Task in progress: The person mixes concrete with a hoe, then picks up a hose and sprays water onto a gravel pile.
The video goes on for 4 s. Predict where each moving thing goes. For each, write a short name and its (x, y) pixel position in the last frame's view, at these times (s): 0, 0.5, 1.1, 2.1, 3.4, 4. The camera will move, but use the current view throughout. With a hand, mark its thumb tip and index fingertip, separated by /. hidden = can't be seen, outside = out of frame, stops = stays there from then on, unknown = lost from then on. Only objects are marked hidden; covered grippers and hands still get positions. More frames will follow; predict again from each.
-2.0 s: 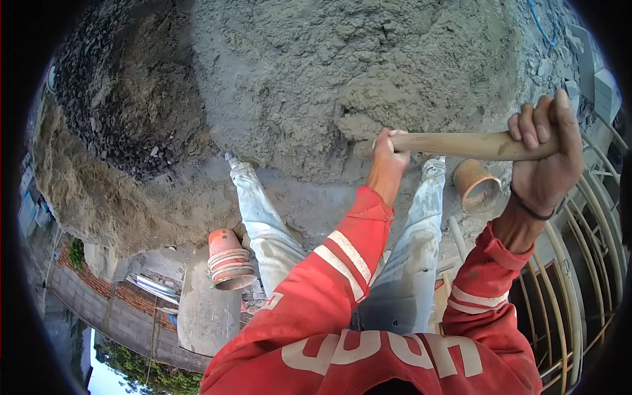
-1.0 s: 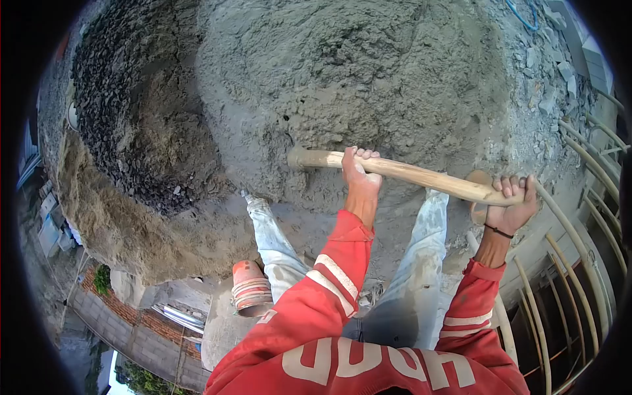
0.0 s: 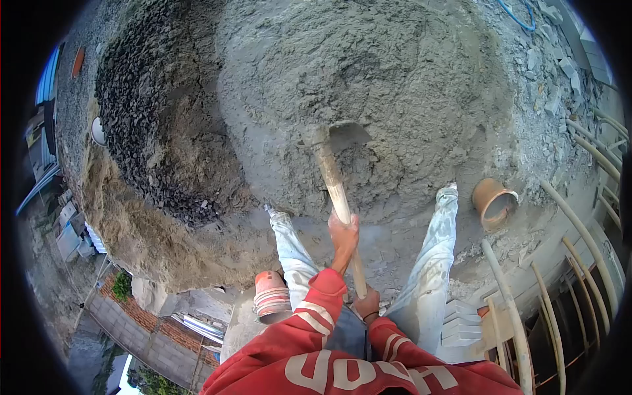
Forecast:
wooden-handled hoe: (339, 197) (332, 138) (414, 72) (362, 79) (295, 229) (264, 245)
left hand: (353, 214)/(344, 210) (340, 136)/(330, 137) (449, 69)/(441, 63) (380, 79)/(367, 75) (193, 283)/(194, 279) (244, 332)/(246, 328)
right hand: (356, 292)/(359, 289) (352, 234)/(359, 234) (404, 178)/(409, 177) (371, 167)/(378, 170) (297, 318)/(299, 321) (266, 330)/(272, 338)

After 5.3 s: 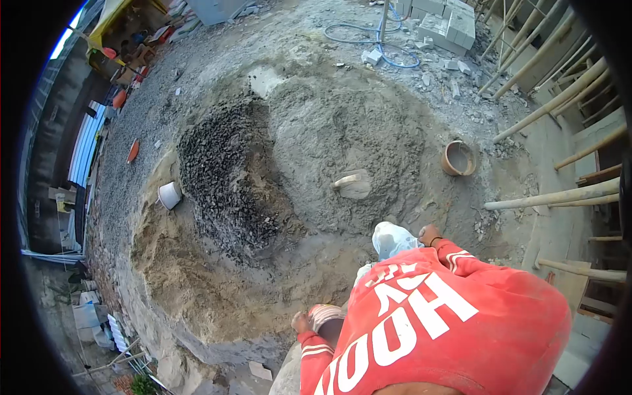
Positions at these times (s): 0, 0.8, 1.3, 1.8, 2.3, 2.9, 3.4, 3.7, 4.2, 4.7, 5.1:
blue hose with red-handled valve: (379, 41) (379, 41) (379, 41) (379, 41) (379, 41) (379, 41) (379, 41) (379, 41) outside outside outside
left hand: (301, 314)/(302, 312) (408, 149)/(406, 149) (408, 106)/(405, 107) (362, 66)/(360, 70) outside outside outside outside outside outside outside
right hand: (419, 238)/(421, 239) (476, 221)/(477, 223) (475, 70)/(474, 71) (434, 49)/(434, 51) (378, 7)/(380, 9) outside outside outside outside outside outside

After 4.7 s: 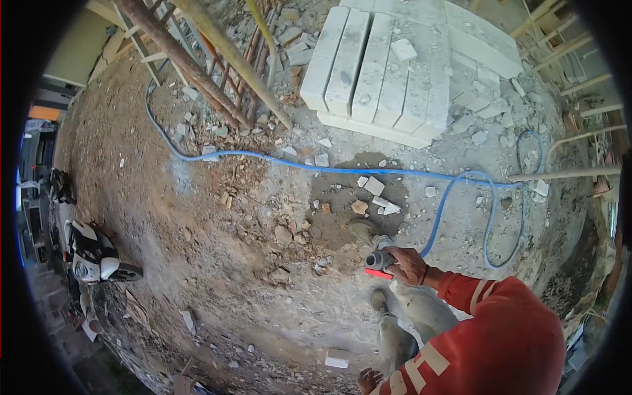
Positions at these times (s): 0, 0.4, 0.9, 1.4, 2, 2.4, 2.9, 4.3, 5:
blue hose with red-handled valve: (427, 247) outside (547, 376) (562, 356) (581, 338) (589, 331) (589, 328) (587, 334) (590, 327)
left hand: (371, 370)/(369, 366) (490, 394)/(496, 378) (540, 376)/(535, 373) (560, 357)/(559, 352) (581, 340)/(578, 338) (588, 333)/(586, 332) (585, 332)/(584, 330) (586, 339)/(583, 338) (588, 332)/(586, 331)

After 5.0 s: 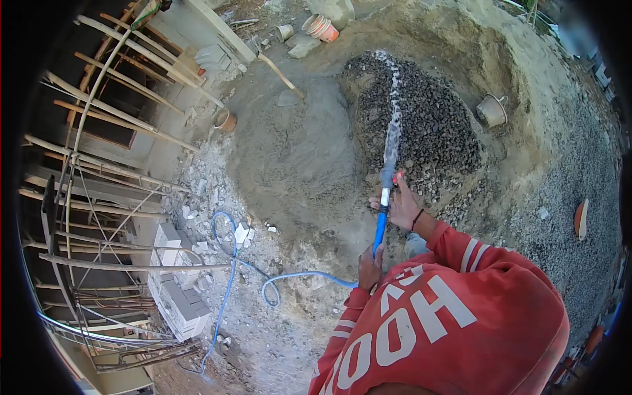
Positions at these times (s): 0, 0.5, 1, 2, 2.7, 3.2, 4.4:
blue hose with red-handled valve: (380, 229) (410, 212) (435, 166) (424, 234) (416, 241) (415, 235) (421, 240)
left hand: (383, 246)/(382, 250) (355, 271)/(349, 266) (351, 255)/(342, 251) (362, 288)/(358, 283) (355, 294)/(354, 289) stops
right hand: (399, 177)/(379, 192) (416, 167)/(408, 180) (437, 142)/(431, 152) (426, 188)/(423, 193) (417, 199)/(414, 205) (422, 191)/(419, 196) (443, 200)/(438, 202)

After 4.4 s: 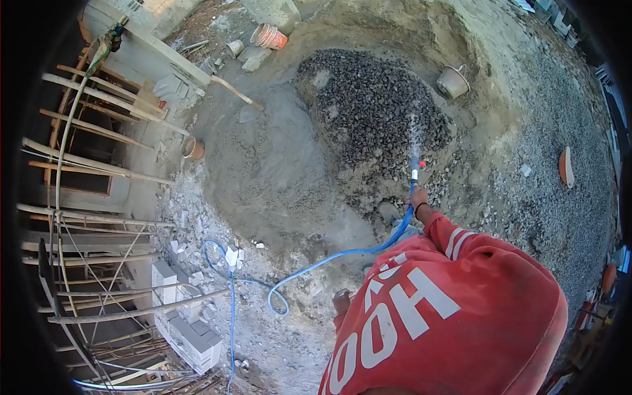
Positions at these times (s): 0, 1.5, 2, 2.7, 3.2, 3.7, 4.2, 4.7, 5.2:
blue hose with red-handled valve: (403, 227) (395, 222) (395, 217) (397, 218) (402, 225) (406, 227) (403, 225) (407, 222) (400, 228)
right hand: (416, 182)/(412, 185) (387, 176)/(385, 176) (392, 169)/(389, 170) (400, 169)/(396, 172) (418, 177)/(415, 184) (424, 184)/(419, 191) (413, 180)/(410, 185) (425, 180)/(422, 183) (402, 180)/(401, 186)

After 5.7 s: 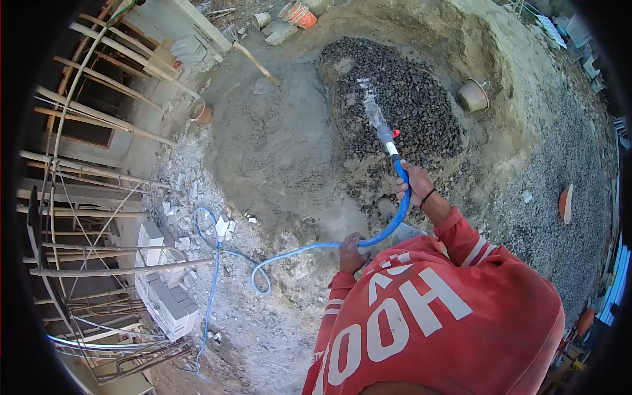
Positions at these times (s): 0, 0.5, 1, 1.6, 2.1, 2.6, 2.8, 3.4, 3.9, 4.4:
blue hose with red-handled valve: (399, 217) (422, 220) (396, 227) (407, 216) (399, 213) (405, 213) (406, 214) (409, 215) (418, 214) (411, 213)
left hand: (368, 251)/(361, 236) (345, 291)/(342, 292) (338, 288)/(334, 288) (353, 283)/(344, 281) (351, 281)/(344, 280) (350, 279)/(345, 278) (351, 280)/(344, 277) stops
right hand: (404, 161)/(406, 172) (428, 143)/(420, 147) (403, 171)/(400, 176) (410, 159)/(407, 165) (404, 153)/(400, 156) (417, 157)/(414, 158) (419, 159)/(416, 160) (425, 160)/(421, 163) (429, 169)/(425, 174) (416, 163)/(414, 169)

